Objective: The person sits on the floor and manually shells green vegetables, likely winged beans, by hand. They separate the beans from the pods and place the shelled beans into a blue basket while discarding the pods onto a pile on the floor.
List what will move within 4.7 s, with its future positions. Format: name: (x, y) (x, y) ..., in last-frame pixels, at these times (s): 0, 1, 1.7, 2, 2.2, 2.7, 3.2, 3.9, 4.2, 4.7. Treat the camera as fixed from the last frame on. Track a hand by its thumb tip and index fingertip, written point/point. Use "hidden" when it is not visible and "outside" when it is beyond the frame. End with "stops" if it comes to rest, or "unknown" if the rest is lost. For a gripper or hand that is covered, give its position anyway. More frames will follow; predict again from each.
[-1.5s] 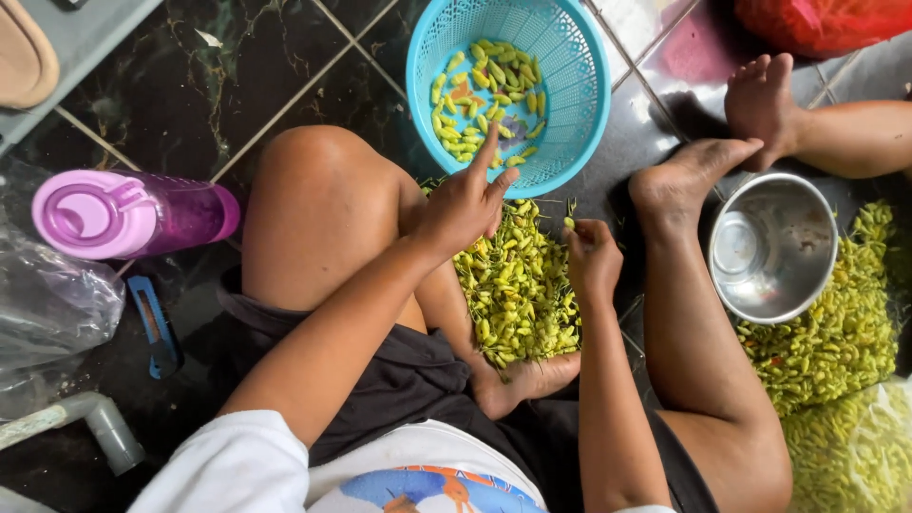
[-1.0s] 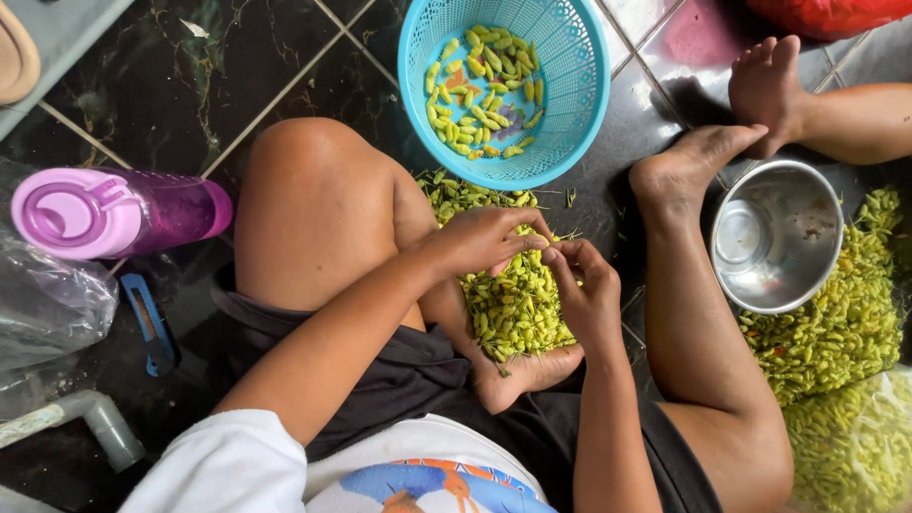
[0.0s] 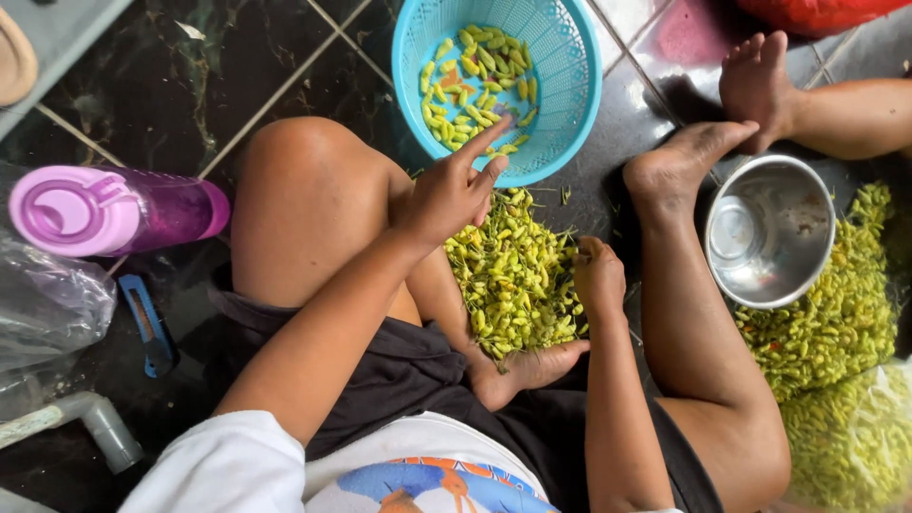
small green chili pepper: hidden (538, 244) (534, 203) (522, 194) (511, 174) hidden hidden hidden hidden hidden
small green chili pepper: hidden hidden hidden hidden hidden (563, 222) (546, 238) hidden hidden hidden
small green chili pepper: hidden hidden hidden hidden hidden hidden hidden (555, 237) (563, 232) (535, 238)
left hand: (501, 165)/(509, 126) (544, 244)/(542, 250) (526, 211)/(534, 207) (521, 202)/(523, 196) (505, 185)/(521, 171) (539, 226)/(555, 197) (541, 238)/(546, 253) (501, 182)/(505, 142) (524, 216)/(535, 185) (539, 240)/(552, 225)
right hand: (581, 255)/(582, 239) (551, 253)/(557, 253) (599, 243)/(620, 225) (551, 237)/(565, 227) (550, 240)/(559, 228) (581, 221)/(584, 217) (567, 236)/(559, 238) (545, 237)/(549, 225) (572, 234)/(577, 227) (551, 235)/(555, 237)

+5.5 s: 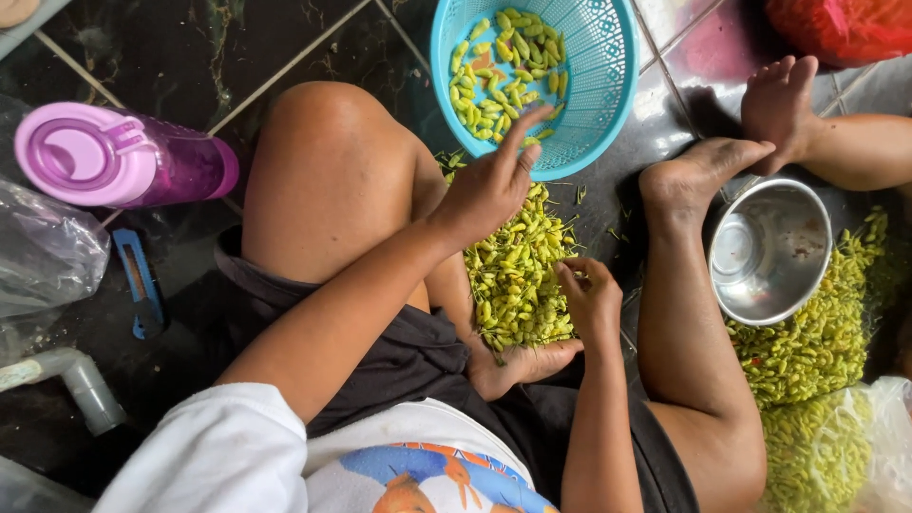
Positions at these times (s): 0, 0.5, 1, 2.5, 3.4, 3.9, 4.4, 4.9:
small green chili pepper: hidden hidden hidden hidden (555, 242) (540, 258) hidden hidden
left hand: (533, 157)/(549, 117) (534, 153)/(542, 101) (532, 157)/(552, 108) (553, 235)/(554, 242) (541, 246)/(560, 240) (530, 253)/(528, 272) (528, 225)/(537, 235) (530, 233)/(530, 248)
right hand: (560, 267)/(567, 261) (515, 219)/(520, 216) (538, 213)/(549, 189) (545, 268)/(553, 258) (569, 237)/(579, 239) (538, 250)/(541, 253) (528, 272)/(528, 257) (578, 273)/(584, 262)

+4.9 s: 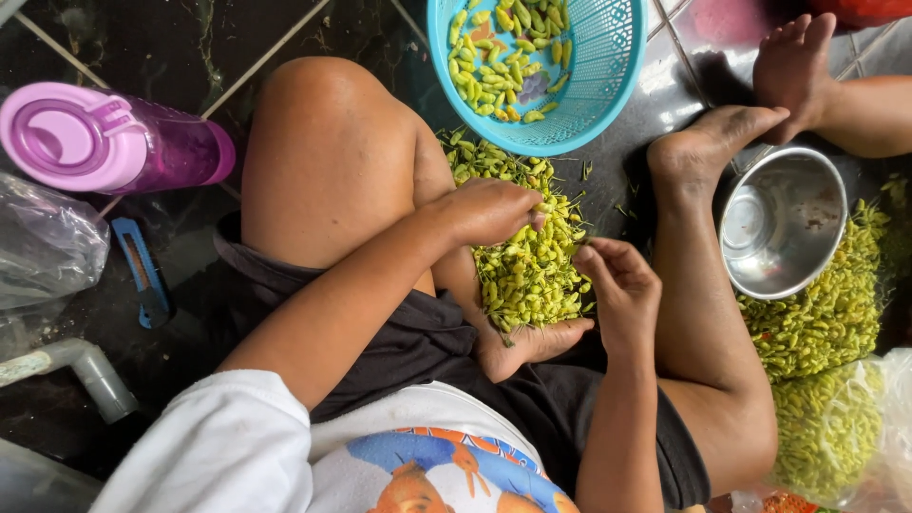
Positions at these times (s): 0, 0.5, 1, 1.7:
left hand: (532, 211)/(532, 227) (515, 230)/(520, 245) (496, 244)/(519, 254) (533, 220)/(517, 226)
right hand: (582, 251)/(587, 240) (537, 232)/(544, 229) (538, 227)/(545, 223) (531, 250)/(531, 235)

